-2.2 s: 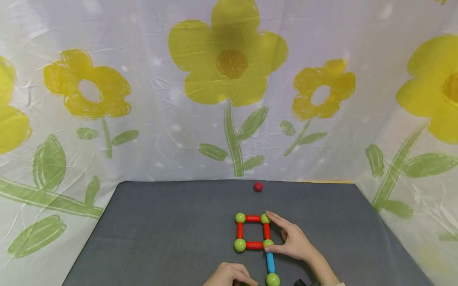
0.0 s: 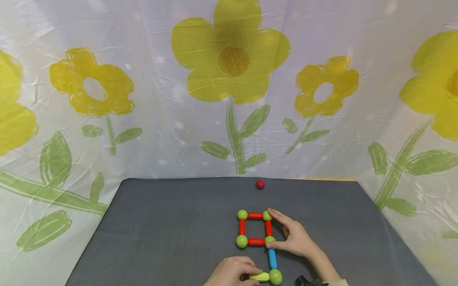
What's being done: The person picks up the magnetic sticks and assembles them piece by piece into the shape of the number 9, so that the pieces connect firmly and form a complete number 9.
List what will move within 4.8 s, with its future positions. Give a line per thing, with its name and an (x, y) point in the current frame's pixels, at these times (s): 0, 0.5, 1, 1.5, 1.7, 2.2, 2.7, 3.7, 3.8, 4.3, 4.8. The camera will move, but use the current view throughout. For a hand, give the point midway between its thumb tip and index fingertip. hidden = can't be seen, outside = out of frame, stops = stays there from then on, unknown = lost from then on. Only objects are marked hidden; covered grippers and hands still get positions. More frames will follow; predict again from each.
red magnetic ball: (260, 184) (260, 184) (260, 184) (260, 184) (260, 184) (260, 184) (260, 183) (259, 199) (258, 205) (246, 241) (242, 262)
left hand: (256, 276) (255, 276) (245, 216) (247, 183) (250, 182) (254, 182) (257, 182) (257, 198) (256, 204) (245, 239) (240, 261)

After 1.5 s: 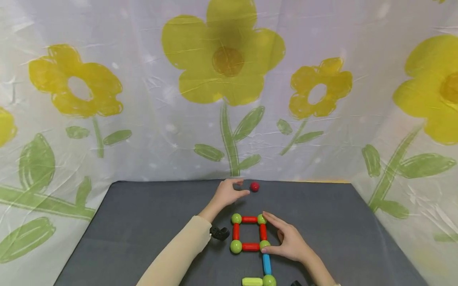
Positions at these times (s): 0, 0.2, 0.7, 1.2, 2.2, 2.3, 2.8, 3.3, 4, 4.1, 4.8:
red magnetic ball: (255, 187) (255, 187) (254, 187) (255, 185) (253, 203) (252, 209) (240, 246) (235, 268) (235, 280) stops
left hand: (241, 185) (244, 184) (249, 184) (252, 184) (251, 202) (251, 208) (239, 244) (234, 266) (232, 276) stops
right hand: (255, 228) (256, 227) (255, 228) (255, 227) (256, 228) (256, 228) (256, 228) (256, 228) (256, 228) (255, 229) (252, 273)

